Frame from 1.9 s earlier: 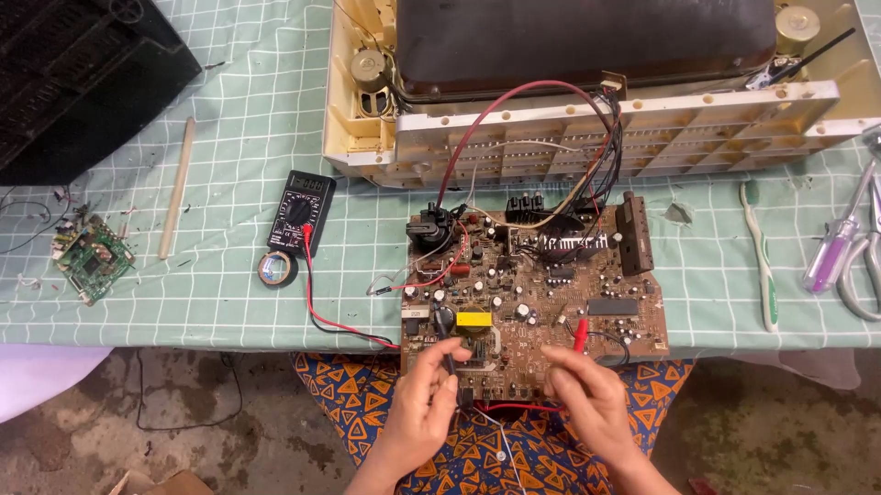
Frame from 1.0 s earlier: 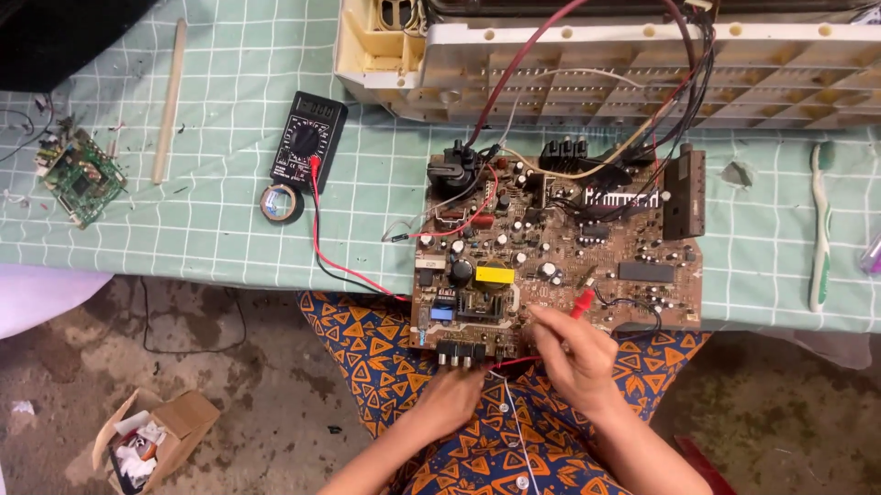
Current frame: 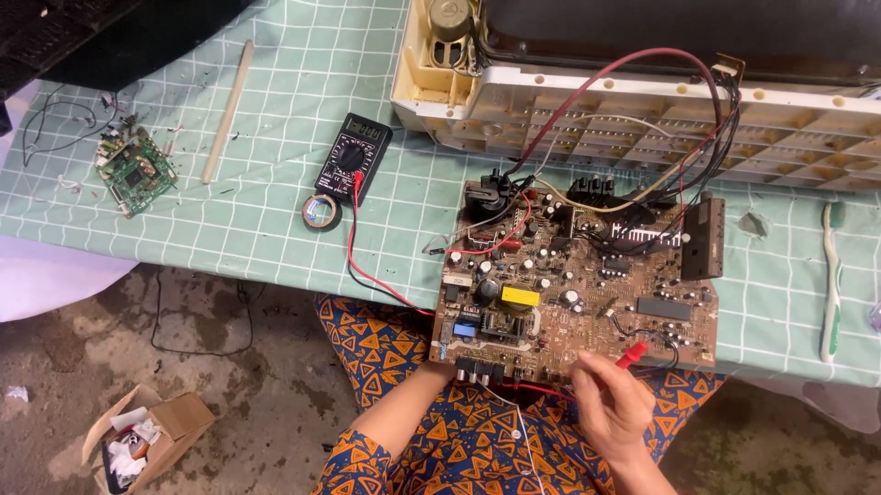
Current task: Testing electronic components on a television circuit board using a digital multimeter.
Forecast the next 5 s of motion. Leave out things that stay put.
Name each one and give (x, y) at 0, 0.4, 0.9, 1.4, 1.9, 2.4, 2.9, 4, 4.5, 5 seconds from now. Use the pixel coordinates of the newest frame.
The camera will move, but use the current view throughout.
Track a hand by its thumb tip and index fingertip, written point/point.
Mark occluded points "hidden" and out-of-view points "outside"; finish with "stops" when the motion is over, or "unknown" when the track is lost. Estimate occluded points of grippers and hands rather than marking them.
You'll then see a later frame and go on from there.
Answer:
red multimeter probe: (629, 356) (617, 353) (609, 352) (598, 352) (639, 347) (549, 369) (550, 362) (662, 300) (600, 377) (386, 412)
black multimeter probe: hidden hidden hidden hidden (447, 450) (494, 400) (497, 387) (505, 281) (511, 275) (424, 274)
left hand: (460, 364)/(467, 348) (449, 354)/(449, 341) (458, 362)/(451, 362) (448, 394)/(443, 400) (447, 446)/(454, 455) (468, 392)/(483, 400) (523, 410)/(503, 372) (514, 285)/(510, 270) (507, 280)/(508, 272) (423, 278)/(421, 272)
right hand: (577, 376)/(583, 357) (567, 372)/(575, 353) (563, 370)/(567, 355) (557, 370)/(558, 354) (593, 360)/(590, 348) (516, 412)/(509, 379) (505, 395)/(519, 387) (669, 314)/(677, 307) (600, 409)/(597, 387) (386, 434)/(375, 424)

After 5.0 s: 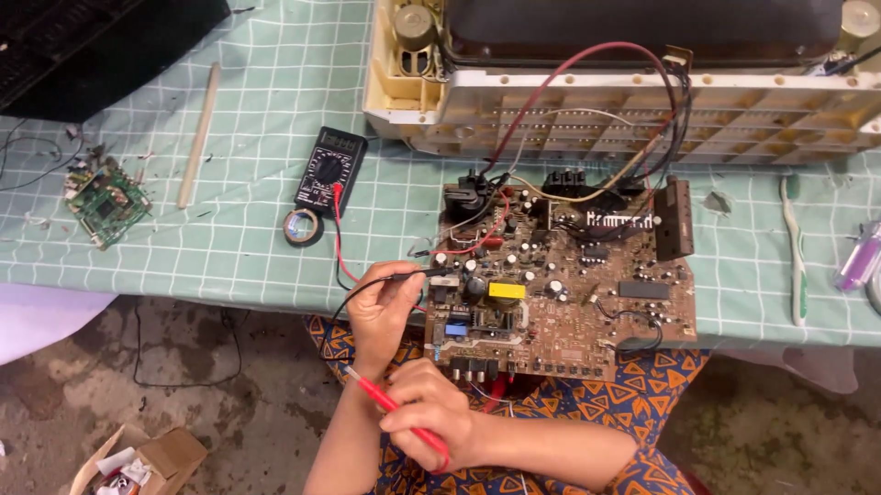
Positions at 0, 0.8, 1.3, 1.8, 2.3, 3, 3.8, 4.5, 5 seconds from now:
red multimeter probe: (395, 410) outside (659, 282) (623, 278) (622, 269) stops
black multimeter probe: (418, 274) (452, 277) (507, 261) (543, 259) (548, 258) (545, 254) (546, 254) (552, 255) (553, 255)
left hand: (418, 278)/(415, 272) (440, 278)/(441, 275) (512, 264)/(502, 252) (543, 261)/(536, 256) (548, 265)/(544, 259) (539, 257)/(534, 253) (540, 256)/(535, 251) (542, 259)/(537, 254) (548, 261)/(543, 254)
right hand: (398, 431)/(385, 423) outside (668, 285)/(679, 283) (639, 280)/(641, 272) (639, 274)/(631, 271) stops

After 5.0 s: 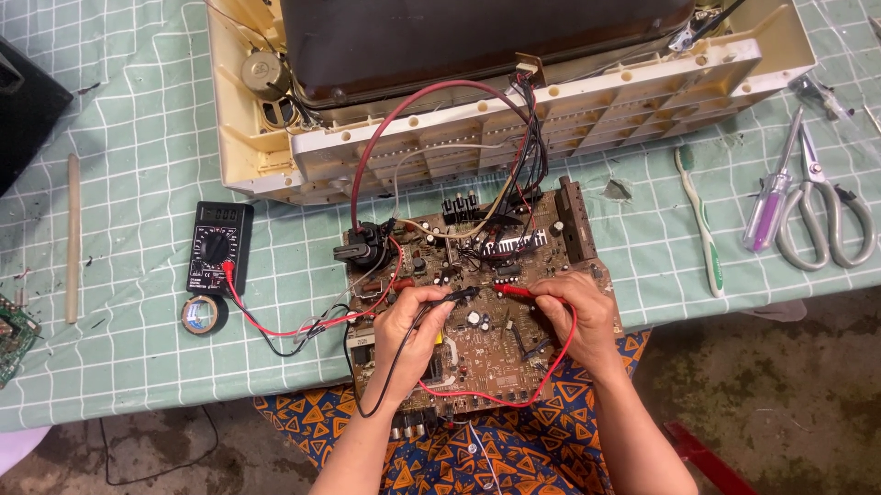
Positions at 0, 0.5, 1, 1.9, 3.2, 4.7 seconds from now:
black multimeter probe: (453, 296) (459, 301) (456, 302) (460, 308) stops
left hand: (449, 304)/(443, 297) (447, 306)/(446, 300) (450, 304)/(454, 297) (461, 311)/(463, 300) (462, 311)/(466, 301) (461, 318)/(464, 306)

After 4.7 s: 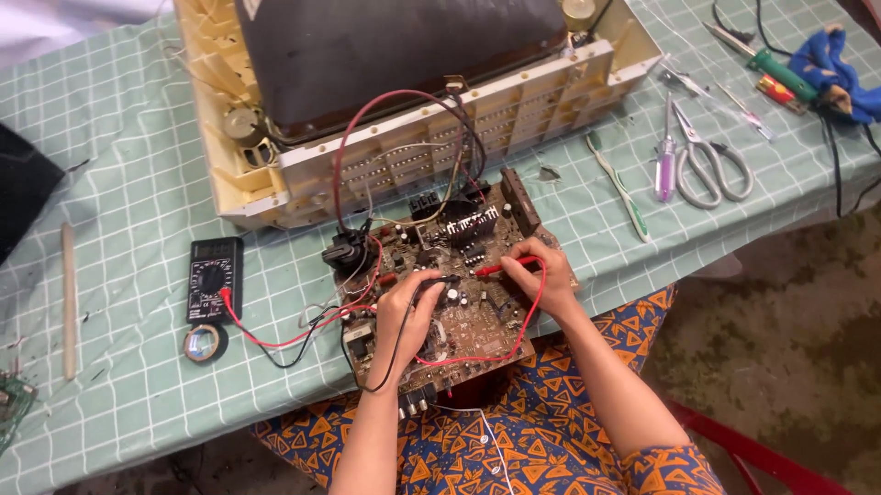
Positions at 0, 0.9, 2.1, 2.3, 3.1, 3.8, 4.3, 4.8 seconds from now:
red multimeter probe: (498, 267) (523, 264) (519, 266) (520, 266) (521, 266) (515, 263) stops
black multimeter probe: (440, 281) (459, 283) (472, 270) (473, 270) (472, 270) (468, 265) stops
left hand: (440, 285)/(441, 275) (452, 289)/(457, 279) (470, 278)/(469, 267) stops
right hand: (501, 261)/(510, 261) (533, 254)/(540, 245) (528, 257)/(532, 251) (529, 258)/(533, 251) (531, 256)/(534, 251) (525, 258)/(530, 252) (515, 255)/(517, 253) (518, 259)/(520, 254)

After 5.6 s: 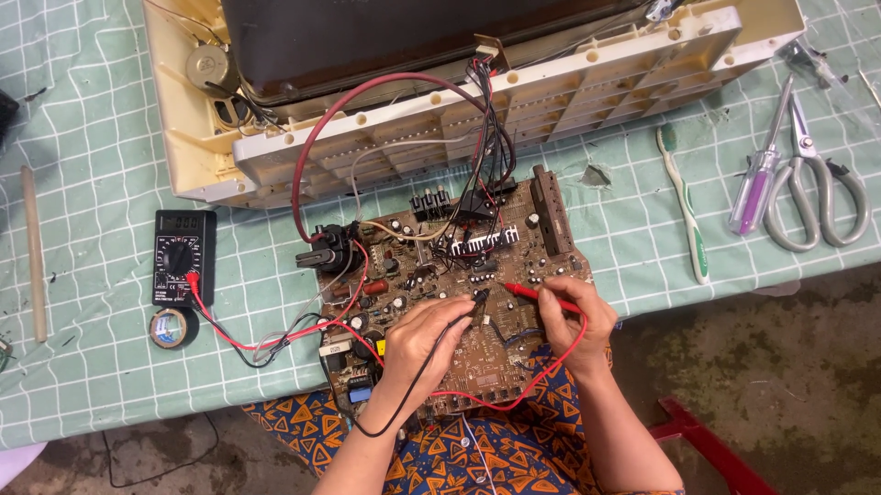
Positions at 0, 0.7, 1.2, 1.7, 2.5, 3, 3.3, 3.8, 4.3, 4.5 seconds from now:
red multimeter probe: (533, 294) (530, 295) (501, 384) (481, 367) (477, 366) stops
black multimeter probe: (472, 304) (466, 309) (415, 386) (418, 379) (419, 376) (421, 376) stops
left hand: (468, 320)/(472, 306) (458, 320)/(465, 311) (406, 401)/(406, 391) (413, 387)/(412, 384) (414, 388)/(415, 381) (416, 388)/(417, 385) (416, 387)/(417, 385) (417, 381)/(418, 378) stops
right hand: (544, 290)/(551, 282) (547, 286)/(549, 282) (526, 387)/(522, 389) (490, 372)/(494, 372) (486, 372)/(491, 371) (484, 368)/(490, 369) stops

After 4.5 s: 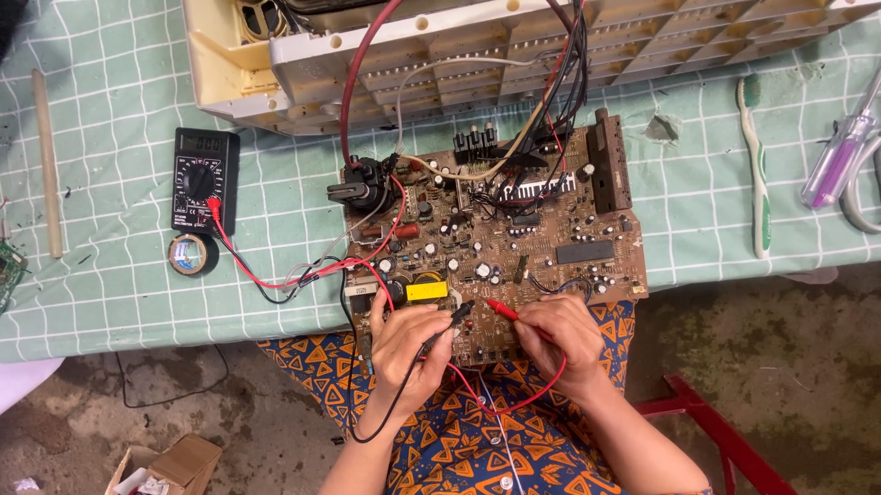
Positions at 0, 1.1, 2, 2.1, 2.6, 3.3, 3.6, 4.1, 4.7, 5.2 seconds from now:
red multimeter probe: (509, 313) (512, 311) (513, 346) (505, 349) (496, 351) (489, 351) (488, 351) (488, 351) (550, 330) (550, 328)
black multimeter probe: (456, 318) (457, 314) (442, 355) (441, 354) (437, 354) (435, 354) (435, 354) (437, 353) (481, 346) (501, 336)
left hand: (450, 329)/(451, 325) (450, 328)/(451, 321) (435, 371)/(435, 365) (434, 366)/(435, 361) (431, 365)/(433, 360) (429, 364)/(430, 356) (428, 364)/(429, 355) (430, 363)/(431, 356) (479, 368)/(475, 358) (502, 356)/(497, 344)
right hand: (515, 320)/(523, 318) (518, 317)/(525, 316) (527, 358)/(530, 356) (518, 357)/(521, 357) (508, 355)/(510, 358) (500, 356)/(502, 358) (500, 355)/(502, 357) (497, 355)/(500, 358) (570, 332)/(567, 346) (563, 329)/(564, 339)

